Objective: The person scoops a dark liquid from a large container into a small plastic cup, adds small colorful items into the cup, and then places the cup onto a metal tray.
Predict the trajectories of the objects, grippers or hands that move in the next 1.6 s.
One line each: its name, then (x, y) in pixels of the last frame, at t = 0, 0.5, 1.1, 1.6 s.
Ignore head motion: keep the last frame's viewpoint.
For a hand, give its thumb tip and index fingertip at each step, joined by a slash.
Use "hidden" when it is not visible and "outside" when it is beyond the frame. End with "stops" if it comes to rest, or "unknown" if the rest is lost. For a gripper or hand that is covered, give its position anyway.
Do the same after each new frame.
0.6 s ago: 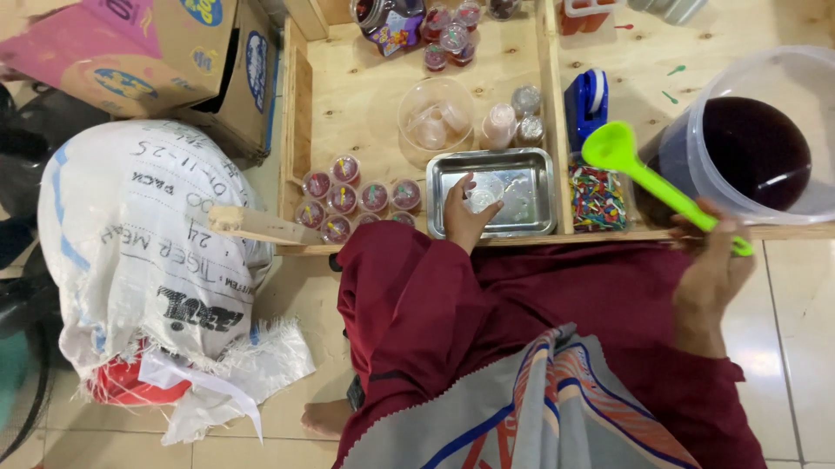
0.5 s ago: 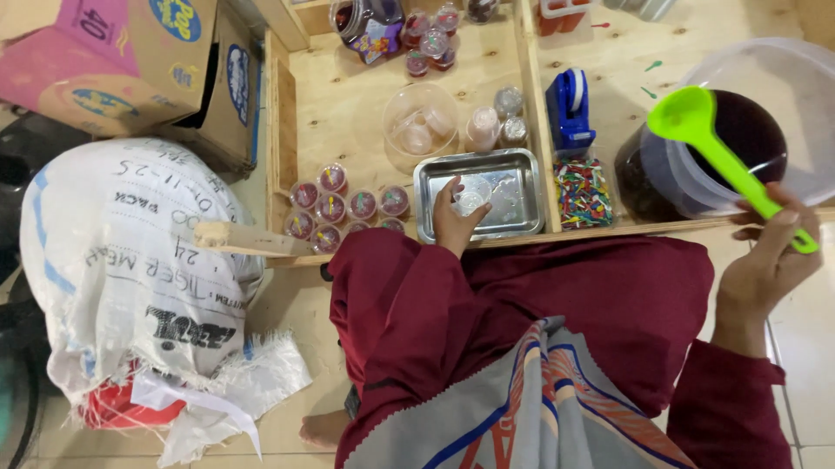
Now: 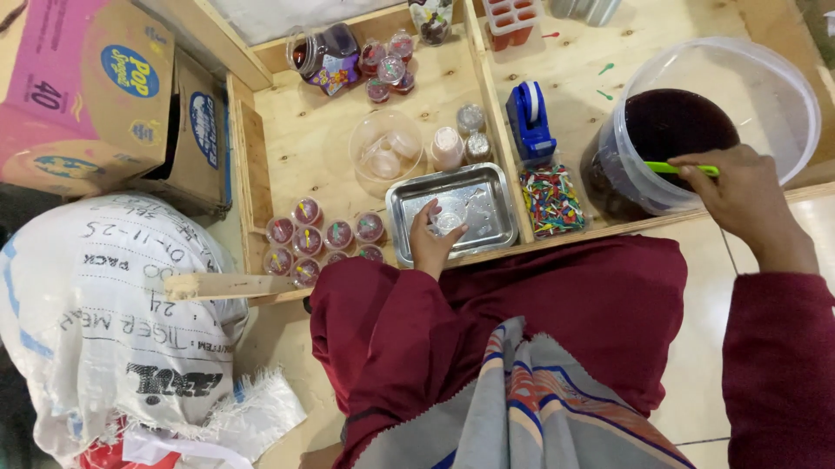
green plastic ladle: (665, 168) (682, 137) (645, 144) (689, 147)
right hand: (681, 167)/(673, 164) (685, 140)/(672, 136) (639, 145)/(632, 145) (681, 146)/(699, 167)

